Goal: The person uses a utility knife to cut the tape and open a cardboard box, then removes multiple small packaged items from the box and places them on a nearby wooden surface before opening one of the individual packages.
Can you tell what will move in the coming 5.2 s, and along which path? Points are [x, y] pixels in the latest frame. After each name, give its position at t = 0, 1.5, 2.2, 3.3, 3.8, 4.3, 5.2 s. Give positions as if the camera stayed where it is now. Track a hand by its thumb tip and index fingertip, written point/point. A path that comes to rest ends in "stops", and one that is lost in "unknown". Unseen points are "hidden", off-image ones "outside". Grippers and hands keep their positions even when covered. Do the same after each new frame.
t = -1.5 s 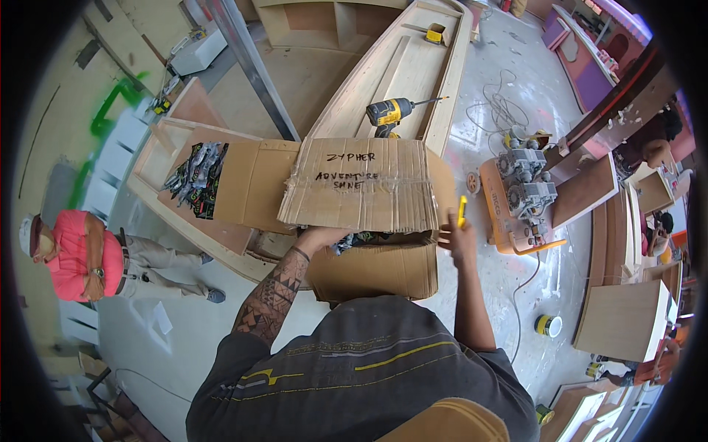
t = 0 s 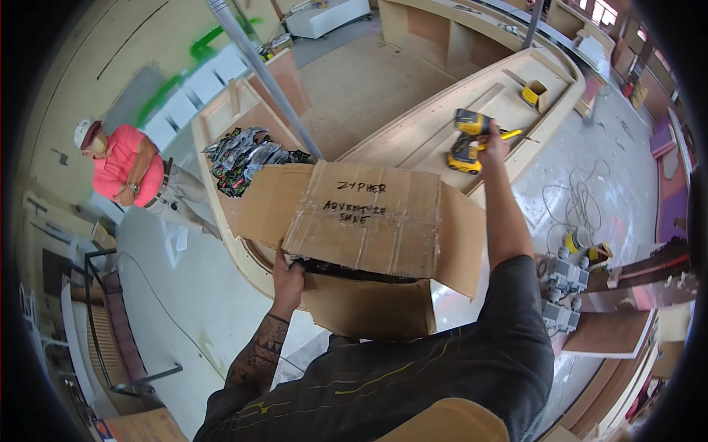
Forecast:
brown cardboard box: [365, 241] [440, 235] [387, 206] [422, 200] [421, 188] [423, 183] [385, 191]
yellow utility knife: [509, 135] [534, 204] [477, 206] [496, 162] [507, 152] [512, 145] [287, 246]
yellow and black cordless drill: [469, 137] [484, 123] [484, 123] [484, 123] hidden hidden hidden
bunch of plastic hinge packets: hidden hidden hidden [412, 178] [400, 187] [322, 162] [258, 229]
left hand: [301, 266]/[285, 238] [398, 228]/[402, 217] [364, 180]/[361, 163] [419, 178]/[404, 153] [393, 203]/[390, 173] [327, 190]/[300, 148] [280, 261]/[286, 244]
right hand: [493, 118]/[493, 127] [529, 200]/[524, 206] [469, 216]/[481, 213] [481, 160]/[496, 169] [492, 141]/[492, 160] [501, 137]/[500, 153] [287, 245]/[283, 244]

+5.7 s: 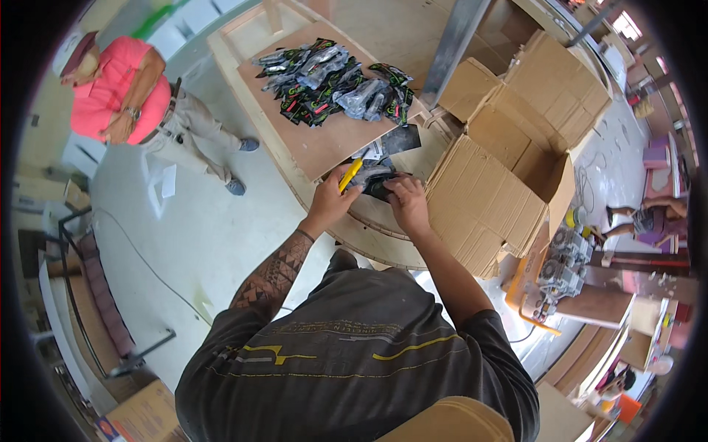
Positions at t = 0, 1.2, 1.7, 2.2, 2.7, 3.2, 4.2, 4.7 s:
yellow utility knife: [350, 176] [380, 188] [392, 193] [424, 181] [396, 156] [396, 177] [339, 134] [365, 180]
black and clear hinge packet: [383, 187] [406, 194] [444, 230] [425, 221] [404, 196] [402, 214] [408, 188] [405, 205]
silver metal cabinet hinge: hidden hidden hidden hidden hidden hidden [346, 145] [392, 186]
left hand: [357, 186]/[349, 166] [370, 193]/[369, 188] [380, 197]/[376, 190] [425, 199]/[423, 193] [407, 176]/[405, 179] [394, 192]/[390, 189] [352, 151]/[348, 156] [371, 195]/[371, 181]
right hand: [392, 197]/[389, 183] [412, 191]/[413, 185] [463, 228]/[465, 219] [441, 196]/[435, 193] [398, 196]/[409, 193] [425, 193]/[414, 195] [432, 208]/[427, 209] [406, 205]/[419, 197]

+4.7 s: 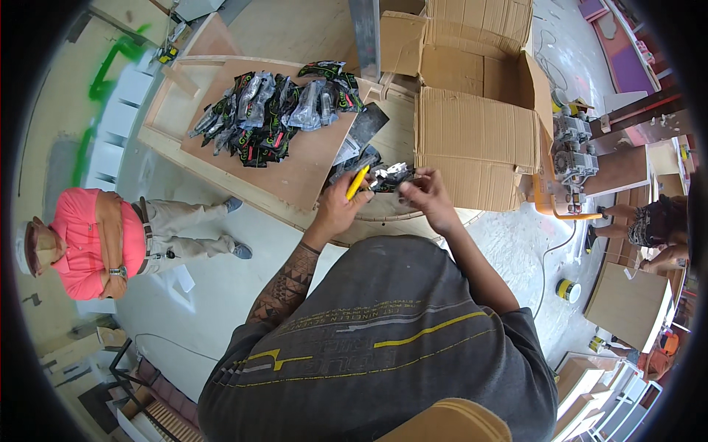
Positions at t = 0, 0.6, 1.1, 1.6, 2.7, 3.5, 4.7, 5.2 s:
yellow utility knife: [357, 182] [355, 193] [321, 173] [321, 181] [353, 176] [387, 162] [305, 189] [359, 175]
black and clear hinge packet: [407, 183] [400, 185] [415, 211] [442, 207] [416, 193] [482, 80] [457, 73] [457, 73]
black and clear hinge packet: hidden hidden [379, 181] [379, 181] [379, 181] [379, 181] [373, 194] [369, 200]
silver metal cabinet hinge: [386, 176] [385, 185] [343, 167] [344, 183] [396, 155] stops
small clear bag of screws: hidden hidden hidden hidden [383, 197] hidden [284, 168] [284, 168]
left hand: [371, 192]/[363, 179] [376, 204]/[370, 200] [338, 175]/[343, 175] [338, 190]/[337, 183] [365, 188]/[363, 183] [378, 168]/[374, 165] [320, 190]/[306, 181] [376, 185]/[373, 187]
right hand: [408, 183]/[415, 169] [403, 192]/[410, 179] [422, 199]/[417, 199] [431, 199]/[440, 186] [408, 168]/[412, 167] [485, 66]/[488, 70] [393, 191]/[399, 181] [398, 168]/[394, 167]

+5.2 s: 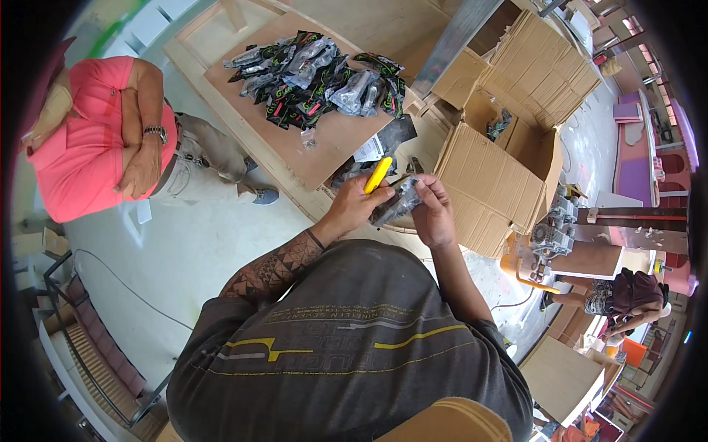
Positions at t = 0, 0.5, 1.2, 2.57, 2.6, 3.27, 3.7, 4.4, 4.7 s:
yellow utility knife: [377, 175] [391, 195] [399, 201] [405, 176] [403, 173] [389, 162] [391, 172] [381, 171] [392, 220]
black and clear hinge packet: [396, 202] [411, 208] [417, 224] [426, 219] [426, 217] [422, 218] [412, 213] [439, 209] [470, 189]
silver metal cabinet hinge: hidden hidden hidden hidden hidden hidden [401, 188] [408, 171] [413, 200]
left hand: [391, 190]/[385, 191] [385, 203]/[378, 192] [396, 208]/[391, 194] [408, 187]/[402, 187] [409, 184]/[402, 184] [400, 184]/[395, 171] [397, 189]/[385, 180] [389, 178]/[384, 164] [386, 213]/[398, 205]
right hand: [418, 183]/[414, 181] [430, 186]/[428, 190] [433, 203]/[434, 202] [407, 228]/[414, 217] [410, 225]/[417, 214] [440, 206]/[431, 206] [412, 208]/[411, 205] [441, 213]/[437, 220] [457, 188]/[457, 199]

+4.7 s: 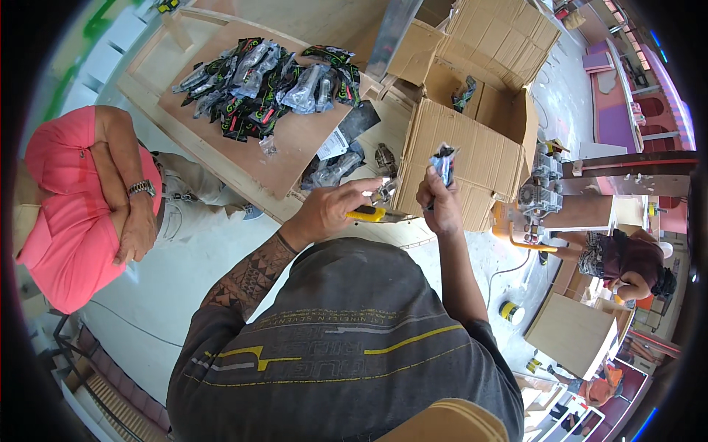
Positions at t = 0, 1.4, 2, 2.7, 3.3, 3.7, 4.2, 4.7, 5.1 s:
yellow utility knife: [367, 214] [383, 150] [341, 148] [334, 175] [340, 172] [321, 158] [355, 158] [366, 184] [369, 185]
black and clear hinge packet: [441, 171] [453, 203] [471, 89] stops
black and clear hinge packet: hidden hidden hidden [352, 162] [360, 197] [372, 205] [386, 204] [397, 199] [405, 199]
silver metal cabinet hinge: [384, 191] [377, 169] stops
left hand: [360, 208]/[370, 198] [375, 160]/[376, 147] [345, 152]/[339, 150] [329, 186]/[320, 172] [341, 193]/[338, 182] [347, 183]/[334, 176] [367, 179]/[352, 173] [361, 194]/[345, 192] [365, 193]/[350, 190]
right hand: [429, 170]/[432, 180] [461, 209]/[456, 209] [458, 107]/[476, 90] [366, 172]/[365, 156] [351, 203]/[354, 180] [367, 181]/[360, 179] [393, 179]/[393, 178] [401, 174]/[402, 172] [406, 183]/[405, 180]

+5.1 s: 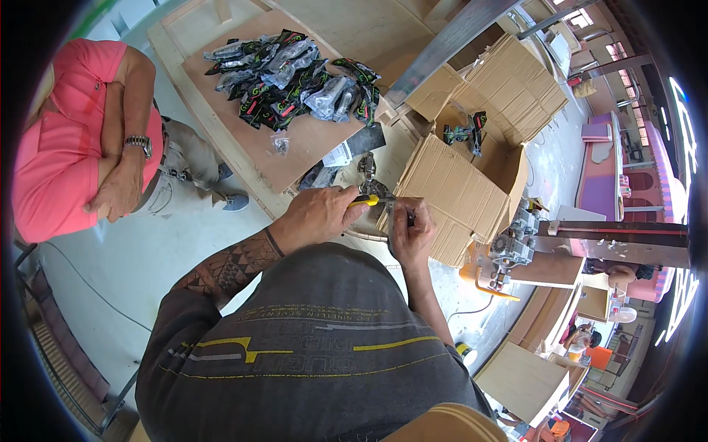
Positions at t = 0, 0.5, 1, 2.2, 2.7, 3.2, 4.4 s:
yellow utility knife: [367, 201] [392, 175] [398, 191] [384, 184] [385, 179] [382, 189] [379, 204]
black and clear hinge packet: [398, 221] [446, 246] [393, 233] [390, 225] [384, 227] [385, 228] [374, 234]
left hand: [362, 208]/[348, 202] [401, 190]/[387, 183] [404, 213]/[400, 217] [394, 207]/[380, 200] [385, 191]/[377, 189] [379, 202]/[375, 187] [378, 223]/[380, 198]
right hand: [402, 207]/[402, 204] [464, 227]/[467, 222] [384, 234]/[400, 215] [405, 214]/[394, 208] [413, 209]/[396, 210] [412, 208]/[395, 209] [388, 214]/[381, 205]

